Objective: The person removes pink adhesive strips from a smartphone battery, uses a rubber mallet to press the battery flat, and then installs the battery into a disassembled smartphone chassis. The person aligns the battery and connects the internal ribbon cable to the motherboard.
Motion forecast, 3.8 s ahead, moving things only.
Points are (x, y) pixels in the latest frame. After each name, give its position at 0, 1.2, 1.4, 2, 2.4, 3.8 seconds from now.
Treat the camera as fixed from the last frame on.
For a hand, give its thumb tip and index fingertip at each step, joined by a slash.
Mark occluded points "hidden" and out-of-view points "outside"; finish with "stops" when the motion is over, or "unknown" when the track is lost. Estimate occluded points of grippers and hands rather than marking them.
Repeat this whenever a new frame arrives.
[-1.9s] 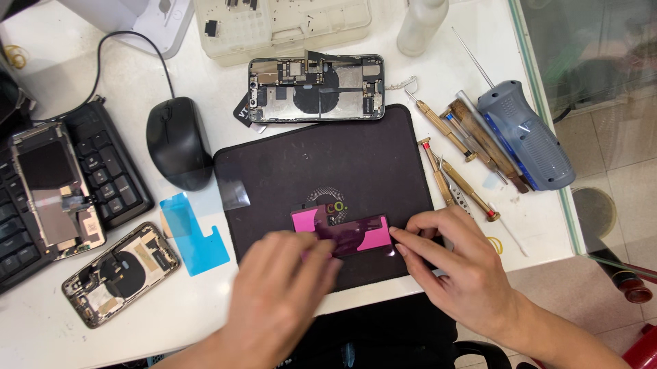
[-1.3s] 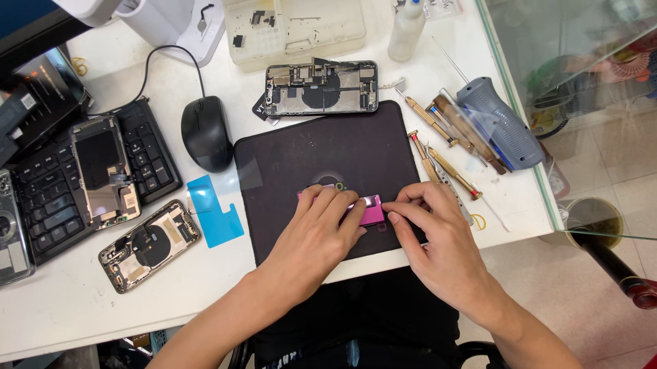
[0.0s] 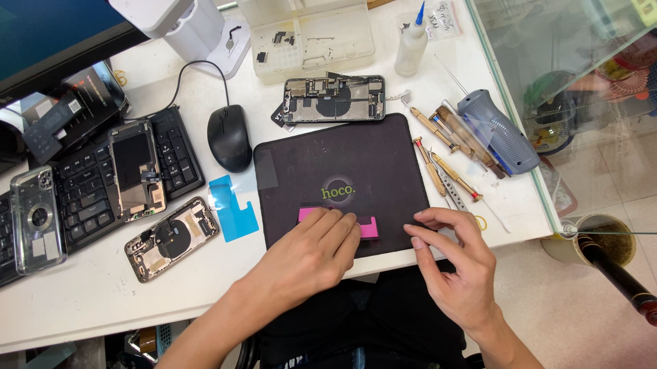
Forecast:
black L-shaped phone battery with pink adhesive film: (341, 225) (356, 287) (353, 291) (340, 249) (335, 246) (338, 257)
left hand: (343, 249)/(352, 223) (344, 273)/(350, 258) (344, 276)/(350, 261) (318, 224)/(327, 214) (311, 221)/(321, 211) (319, 240)/(316, 229)
right hand: (415, 240)/(409, 225) (396, 274)/(372, 230) (389, 280)/(369, 246) (389, 263)/(393, 236) (396, 272)/(395, 232) (364, 292)/(383, 252)

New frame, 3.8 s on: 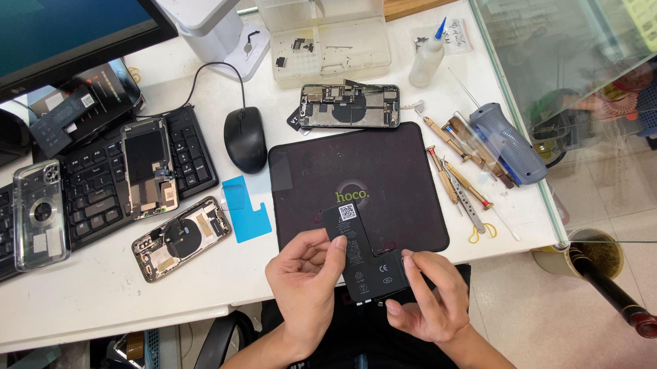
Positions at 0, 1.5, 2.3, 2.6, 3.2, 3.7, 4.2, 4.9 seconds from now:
black L-shaped phone battery with pink adhesive film: (361, 260) (360, 258) (356, 254) (352, 242) (361, 243) stops
left hand: (342, 243)/(338, 232) (340, 248)/(336, 237) (335, 246)/(331, 236) (326, 228)/(330, 221) (333, 227)/(339, 222) (335, 237)/(335, 231) stops
right hand: (388, 296)/(408, 256) (401, 261)/(396, 252) (403, 262)/(394, 250) (404, 269)/(405, 235) (373, 281)/(395, 226) (374, 287)/(381, 232) (375, 286)/(384, 231) (384, 280)/(387, 234)

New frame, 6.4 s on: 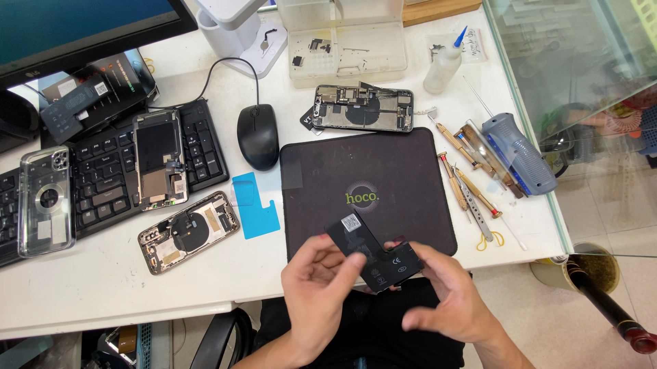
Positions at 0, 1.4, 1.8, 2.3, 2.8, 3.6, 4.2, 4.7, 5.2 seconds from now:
black L-shaped phone battery with pink adhesive film: (373, 256) (378, 225) stops
grey T-shaped pressing tool with black and yellow handle: hidden (605, 167) (605, 167) (605, 167) (626, 174) outside (457, 239) (460, 247) (453, 244)
left hand: (359, 257)/(353, 241) (578, 368)/(619, 361) (578, 358)/(616, 355) (543, 343)/(562, 341) (561, 306)/(567, 304) (386, 285)/(399, 257) (384, 277)/(388, 233) (386, 280)/(388, 237) (386, 278)/(384, 237)
right hand: (402, 323)/(393, 243) outside (628, 233)/(625, 228) (622, 170)/(633, 171) outside (617, 349)/(641, 327) (500, 258)/(457, 215) (510, 266)/(469, 230) (500, 264)/(460, 229)

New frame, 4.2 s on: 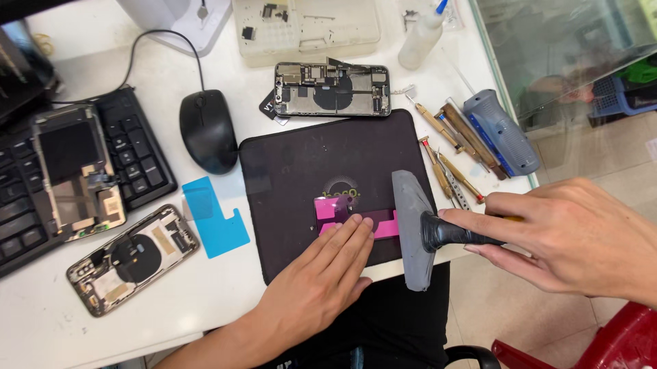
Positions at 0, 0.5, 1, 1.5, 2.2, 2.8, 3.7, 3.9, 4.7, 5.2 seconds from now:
grey T-shaped pressing tool with black and yellow handle: (436, 231) (438, 235) (431, 235) (432, 235) (411, 234) (441, 231) (422, 231) (425, 230) (423, 233) (400, 246)
left hand: (366, 283)/(367, 235) (369, 286)/(366, 238) (368, 284)/(361, 238) (366, 283)/(362, 236) (363, 275)/(353, 233) (362, 272)/(353, 232) (360, 272)/(353, 231) (361, 272)/(352, 231) (361, 275)/(354, 233) (321, 273)/(309, 234)
right hand: (482, 251)/(437, 207) (490, 254)/(447, 219) (481, 254)/(438, 218) (480, 254)/(440, 219) (465, 253)/(419, 214) (495, 247)/(450, 212) (476, 246)/(431, 212) (473, 246)/(430, 207) (472, 255)/(429, 215) (449, 262)/(407, 225)

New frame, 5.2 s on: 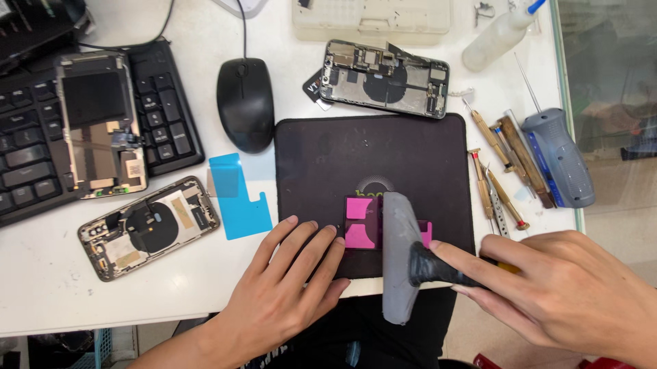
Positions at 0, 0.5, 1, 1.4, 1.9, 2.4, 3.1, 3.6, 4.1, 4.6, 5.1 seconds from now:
grey T-shaped pressing tool with black and yellow handle: (424, 263) (395, 247) (386, 243) (383, 242) (392, 240) (388, 239) (406, 235) (414, 238) (483, 249) (480, 251) (468, 247)
right hand: (477, 292)/(438, 245) (445, 275)/(407, 230) (438, 271)/(401, 224) (433, 268)/(395, 223) (440, 270)/(404, 221) (435, 268)/(398, 219) (452, 263)/(412, 213) (463, 266)/(424, 216) (522, 281)/(494, 230) (520, 277)/(485, 226) (507, 273)/(473, 222)

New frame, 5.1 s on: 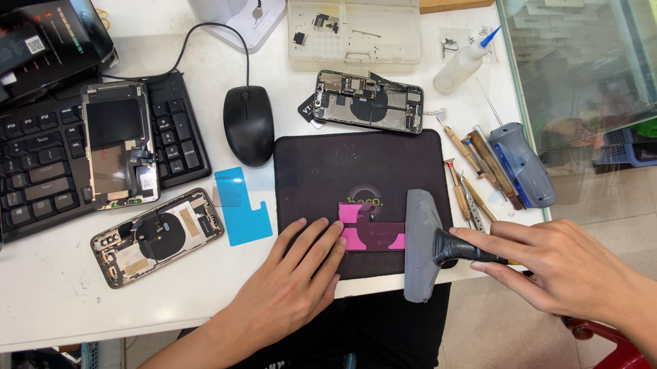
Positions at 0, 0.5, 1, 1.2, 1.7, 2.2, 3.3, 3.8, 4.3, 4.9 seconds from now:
black L-shaped phone battery with pink adhesive film: (375, 232) (375, 232) (375, 232) (375, 232) (375, 232) (375, 232) (395, 253) (424, 341) (398, 295) (378, 289)
grey T-shaped pressing tool with black and yellow handle: (447, 247) (439, 240) (432, 241) (420, 239) (381, 236) (453, 239) (520, 110) (544, 129) stops
left hand: (336, 282)/(339, 241) (336, 280)/(339, 239) (336, 281)/(339, 239) (335, 280)/(338, 239) (334, 280)/(336, 238) (336, 279)/(339, 240) (384, 268)/(411, 238) (410, 363)/(433, 309) (385, 304)/(399, 255) (378, 296)/(376, 280)
right hand: (483, 270)/(450, 226) (478, 264)/(446, 218) (470, 265)/(434, 221) (459, 263)/(423, 220) (416, 259)/(382, 214) (490, 259)/(456, 215) (510, 124)/(545, 110) (444, 317)/(429, 268) (405, 309)/(407, 261) (402, 302)/(400, 271)

